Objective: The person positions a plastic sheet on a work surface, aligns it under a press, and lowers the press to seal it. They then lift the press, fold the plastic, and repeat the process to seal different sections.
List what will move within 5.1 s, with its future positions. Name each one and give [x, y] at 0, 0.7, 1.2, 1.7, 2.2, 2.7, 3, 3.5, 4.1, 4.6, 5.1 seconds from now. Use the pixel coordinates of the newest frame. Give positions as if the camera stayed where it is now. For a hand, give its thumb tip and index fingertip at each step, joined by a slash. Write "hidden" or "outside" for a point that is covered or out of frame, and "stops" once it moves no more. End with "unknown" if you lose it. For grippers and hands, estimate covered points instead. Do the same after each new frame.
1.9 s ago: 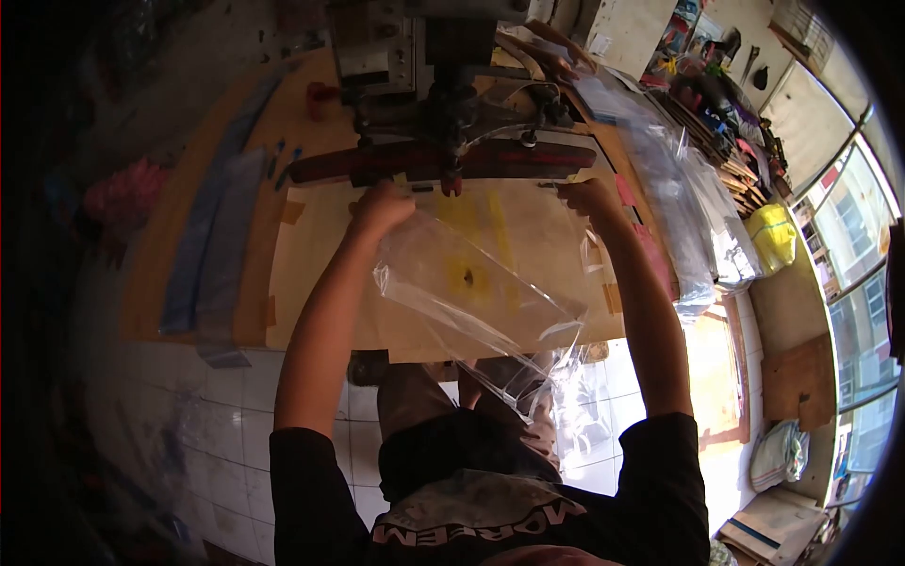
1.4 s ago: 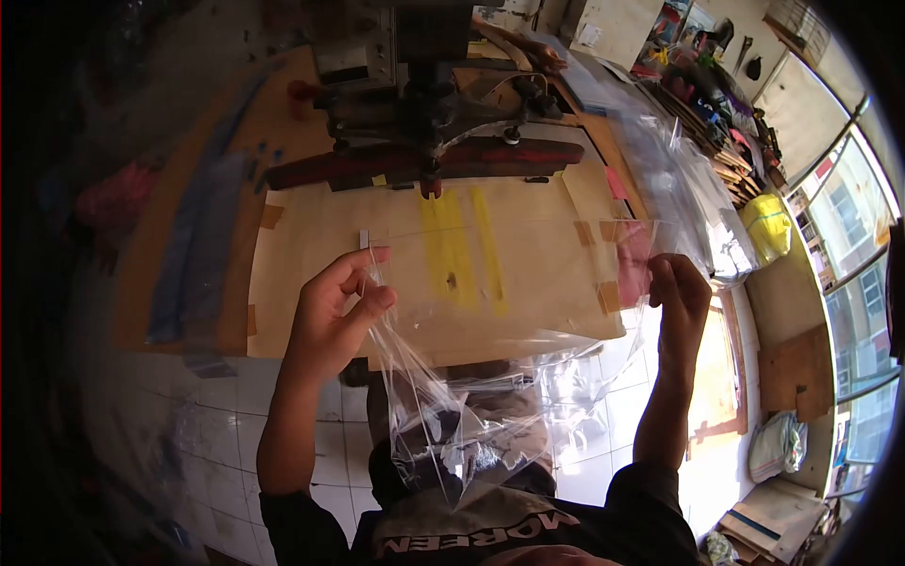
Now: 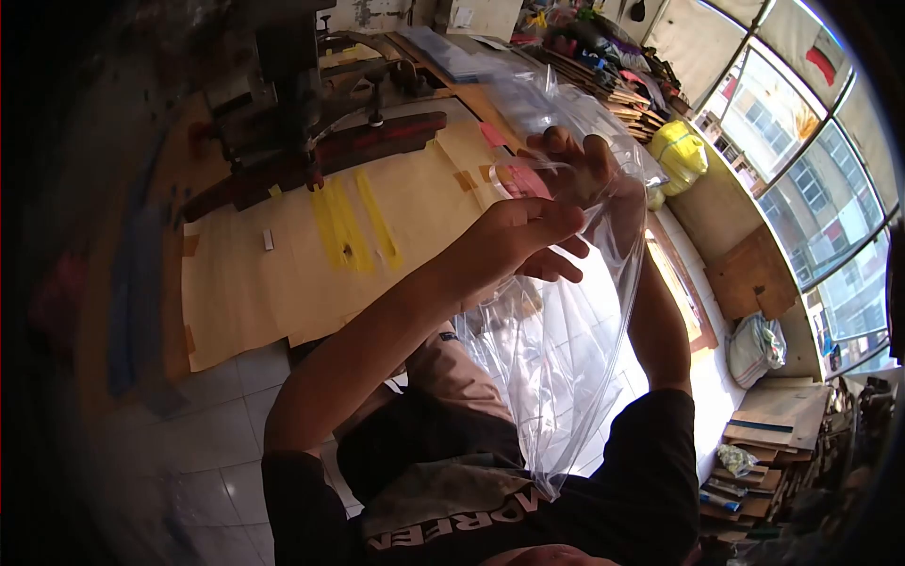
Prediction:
clear plastic bag: [559, 325] [622, 328] [635, 302] [509, 105] [513, 302] [474, 281] [438, 332] [407, 367] [401, 344] [399, 326] [387, 325]
left hand: [578, 212]/[579, 224] [708, 200]/[706, 189] [696, 211]/[706, 138] [814, 202]/[771, 91] [565, 112]/[586, 55] [481, 96]/[485, 51] [375, 166]/[413, 173] [410, 322]/[421, 260] [380, 265]/[395, 233] [374, 232]/[374, 220] [361, 230]/[379, 216]
right hand: [623, 169]/[602, 178] [627, 441]/[644, 374] [698, 310]/[720, 271] [646, 318]/[682, 275] [589, 346]/[626, 301] [584, 303]/[582, 301] [552, 292]/[557, 289] [445, 345]/[447, 319] [454, 387]/[434, 390] [451, 313]/[457, 298] [427, 245]/[432, 235]

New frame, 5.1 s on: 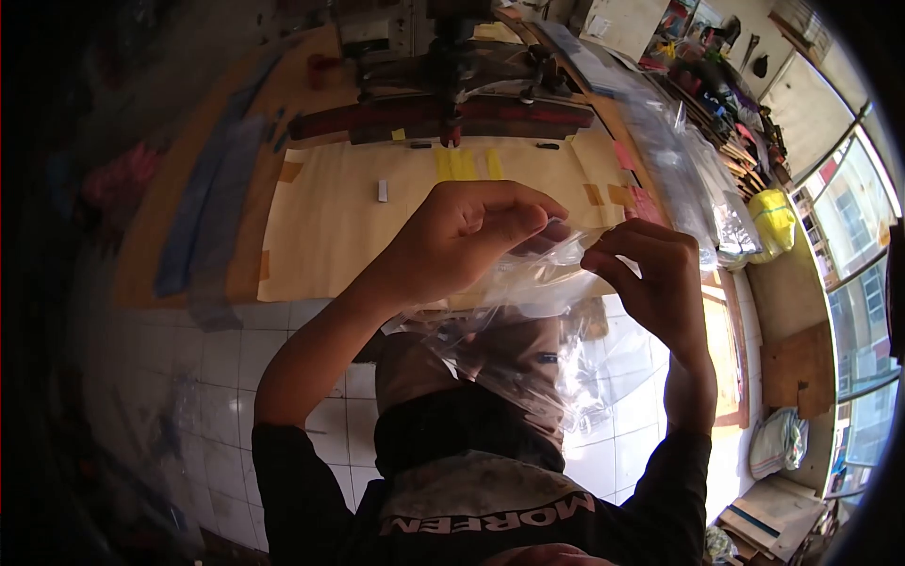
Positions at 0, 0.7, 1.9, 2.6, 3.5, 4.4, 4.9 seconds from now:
clear plastic bag: [530, 325] [535, 325] [568, 292] [540, 294] [545, 311] [525, 272] [521, 273]
left hand: [547, 221]/[559, 211] [527, 228]/[527, 232] [562, 146]/[547, 135] [520, 111]/[511, 120] [375, 210]/[378, 218] [398, 192]/[403, 207] [422, 198]/[431, 204]
right hand: [591, 257]/[597, 248] [571, 261]/[581, 253] [660, 303]/[680, 269] [672, 349]/[689, 321] [644, 276]/[634, 261] [645, 240]/[632, 242] [676, 231]/[660, 240]

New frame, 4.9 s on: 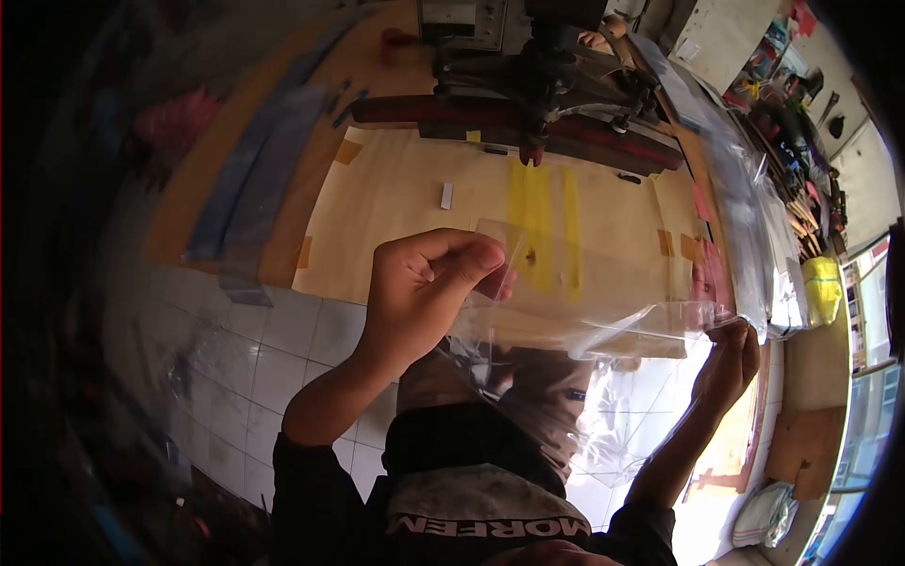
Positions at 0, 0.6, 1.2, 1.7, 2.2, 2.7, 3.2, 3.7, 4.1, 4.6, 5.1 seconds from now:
clear plastic bag: [580, 340] [578, 335] [581, 333] [594, 338] [607, 340] [606, 352] [596, 350] [584, 342] [575, 317] [569, 272] [569, 266]
left hand: [493, 246]/[501, 250] [486, 236]/[498, 235] [475, 220]/[487, 233] [456, 217]/[464, 215] [431, 212]/[439, 212] [420, 217]/[431, 215] [438, 218]/[446, 220] [438, 219]/[448, 225] [470, 173]/[467, 194] [480, 155]/[473, 165] [472, 170]/[475, 173]
right hand: [742, 319]/[724, 324] [746, 322]/[729, 324] [750, 327]/[734, 324] [739, 318]/[729, 310] [731, 318]/[718, 318] [733, 314]/[718, 312] [726, 302]/[714, 301] [719, 294]/[707, 293] [691, 226]/[681, 236] [640, 197]/[644, 201] [638, 198]/[644, 201]

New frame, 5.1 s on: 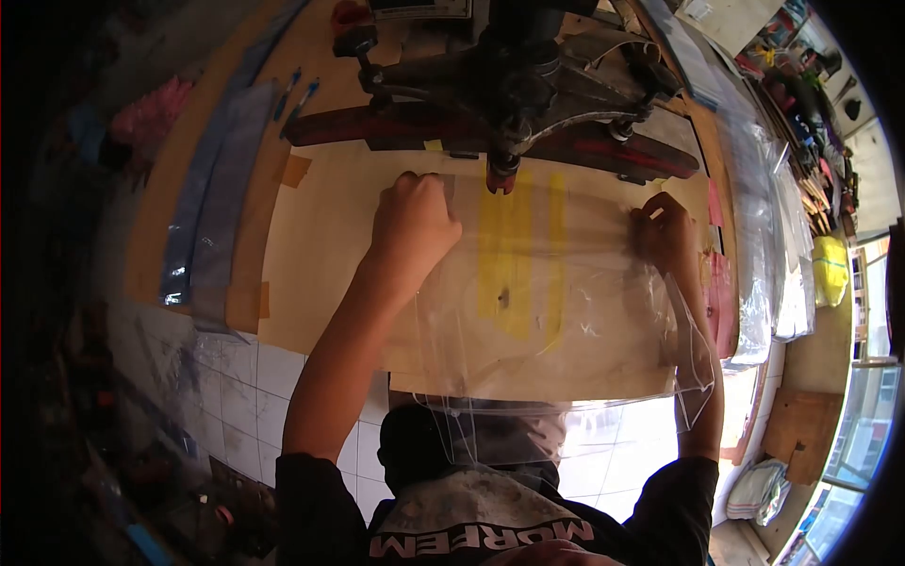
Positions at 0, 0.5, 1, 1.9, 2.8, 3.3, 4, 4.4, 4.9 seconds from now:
clear plastic bag: [549, 304] [561, 296] [562, 275] [563, 276] [559, 273] [564, 275] stops
left hand: [429, 194]/[432, 198] [444, 189]/[443, 193] [447, 187]/[445, 186] [453, 178]/[453, 178] [455, 177]/[451, 183] [449, 178]/[450, 178] [449, 180]/[449, 181] [452, 177]/[454, 180] [456, 176]/[457, 168]
right hand: [640, 211]/[648, 214] [649, 203]/[646, 201] [649, 207]/[644, 198] [650, 198]/[646, 187] stops

